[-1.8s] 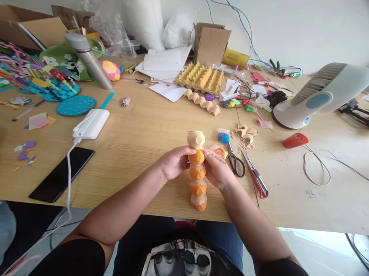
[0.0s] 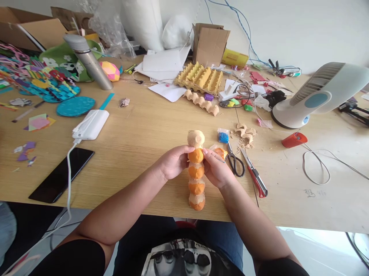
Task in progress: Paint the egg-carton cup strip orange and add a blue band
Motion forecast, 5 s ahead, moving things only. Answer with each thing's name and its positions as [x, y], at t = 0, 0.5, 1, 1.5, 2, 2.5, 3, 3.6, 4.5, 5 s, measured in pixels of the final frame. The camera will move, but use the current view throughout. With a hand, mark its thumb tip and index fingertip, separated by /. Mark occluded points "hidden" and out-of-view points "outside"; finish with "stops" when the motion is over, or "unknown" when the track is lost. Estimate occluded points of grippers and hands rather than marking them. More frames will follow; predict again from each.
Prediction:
left hand: [194, 148]/[197, 151] [197, 145]/[200, 152] [203, 150]/[198, 155] [204, 154]/[204, 154] [204, 153]/[203, 152] [201, 150]/[203, 152] [196, 142]/[204, 149] [196, 144]/[201, 152] [198, 153]/[201, 153] [198, 148]/[199, 151]
right hand: [202, 148]/[197, 154] [204, 147]/[199, 154] [206, 145]/[201, 150] [208, 144]/[201, 147] [207, 145]/[201, 148] [207, 145]/[200, 148] [203, 150]/[201, 151] [196, 155]/[198, 157] [209, 149]/[207, 155] [210, 148]/[207, 154]

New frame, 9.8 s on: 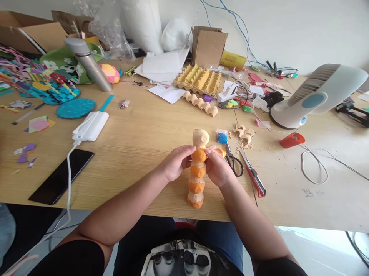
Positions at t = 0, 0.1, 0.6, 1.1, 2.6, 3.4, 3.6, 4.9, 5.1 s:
orange egg-carton strip: [198, 169] [198, 170] [197, 169] [198, 164] [196, 164] [197, 167] [198, 167] [198, 163] [196, 161]
left hand: [196, 146]/[198, 154] [196, 147]/[199, 154] [195, 144]/[198, 151] [198, 148]/[199, 148] [194, 143]/[198, 147] [197, 146]/[201, 153] [198, 146]/[200, 153] [195, 143]/[196, 147] [195, 142]/[193, 142]
right hand: [205, 148]/[202, 154] [205, 148]/[202, 155] [204, 145]/[199, 152] [208, 145]/[203, 150] [204, 148]/[202, 154] [197, 154]/[204, 162] [197, 154]/[205, 162] [207, 145]/[206, 150] [205, 144]/[206, 150]

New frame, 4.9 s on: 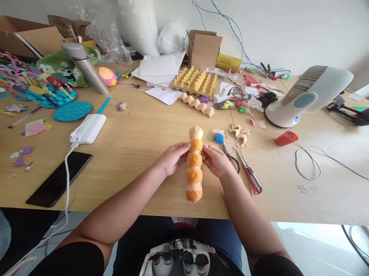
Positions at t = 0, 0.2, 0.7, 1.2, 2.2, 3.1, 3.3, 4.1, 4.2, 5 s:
orange egg-carton strip: [195, 162] [193, 160] [186, 164] [185, 164] [189, 165] stops
small bag of orange clay: [217, 150] [217, 150] [215, 151] [213, 151] [200, 149] [200, 152] [200, 152] [199, 153] stops
thin blue stick tool: [215, 151] [214, 151] [210, 155] [210, 156] [210, 159] [208, 159] [208, 159] [207, 161] stops
left hand: [192, 143]/[193, 147] [192, 142]/[190, 142] [194, 151]/[186, 137] [190, 150]/[185, 139] [193, 146]/[193, 146] [194, 148]/[192, 153] [194, 147]/[192, 154] [193, 146]/[192, 155] [192, 145]/[192, 155] [195, 150]/[194, 155]
right hand: [203, 144]/[202, 149] [202, 144]/[203, 150] [202, 147]/[201, 151] [210, 153]/[214, 149] [196, 153]/[205, 155] [191, 158]/[201, 156] [192, 158]/[200, 156] [191, 161]/[200, 158] stops

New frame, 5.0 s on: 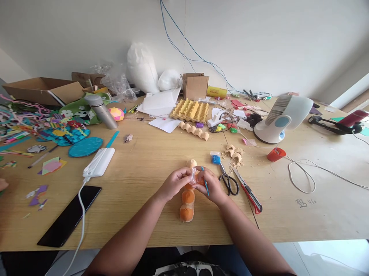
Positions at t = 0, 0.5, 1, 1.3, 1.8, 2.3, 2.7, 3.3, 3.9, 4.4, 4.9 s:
small bag of orange clay: [196, 177] [194, 171] [199, 170] [199, 170] [201, 168] [197, 171] [198, 172] [198, 176] [200, 177] [202, 181] [200, 187]
thin blue stick tool: [206, 185] [209, 183] [207, 190] [207, 191] [207, 189] [209, 176] [208, 178] [209, 182] [210, 183] [213, 178] [212, 183]
left hand: [194, 175]/[194, 180] [193, 174]/[193, 179] [195, 178]/[195, 182] [193, 177]/[193, 181] [196, 177]/[194, 174] [191, 173]/[190, 174] [191, 172]/[192, 173] [196, 176]/[196, 175] [195, 177]/[195, 177] [196, 178]/[197, 176] [196, 183]/[198, 182]
right hand: [191, 187]/[198, 183] [195, 179]/[201, 178] [197, 178]/[199, 185] [198, 178]/[200, 186] [198, 175]/[198, 183] [195, 179]/[199, 169] [197, 177]/[196, 169] [198, 178]/[194, 175] [197, 178]/[196, 178] [200, 176]/[195, 179] [197, 183]/[197, 190]

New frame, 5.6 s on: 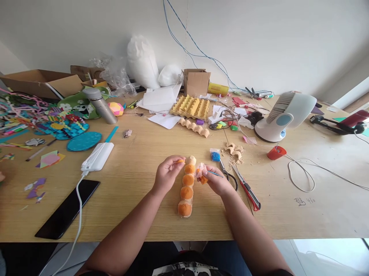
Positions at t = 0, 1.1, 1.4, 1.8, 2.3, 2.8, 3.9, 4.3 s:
small bag of orange clay: [202, 175] [198, 172] [197, 175] [198, 177] [211, 168] [216, 172] [216, 172] hidden
thin blue stick tool: [214, 173] [210, 175] [210, 176] [211, 176] [209, 176] [207, 176] [208, 173] [209, 172]
small piece of orange clay: [182, 161] [179, 170] [179, 168] [179, 165] [179, 162] [191, 172] [193, 170] [194, 168]
left hand: [186, 165]/[186, 164] [191, 169]/[189, 171] [193, 172]/[192, 175] [193, 173]/[192, 179] [182, 162]/[185, 156] [195, 173]/[194, 172] [194, 170]/[197, 167] [193, 170]/[195, 167]
right hand: [201, 173]/[197, 176] [197, 171]/[194, 173] [196, 171]/[194, 175] [197, 171]/[197, 176] [211, 163]/[212, 161] [192, 170]/[191, 179] [196, 167]/[194, 173] [196, 168]/[193, 171]

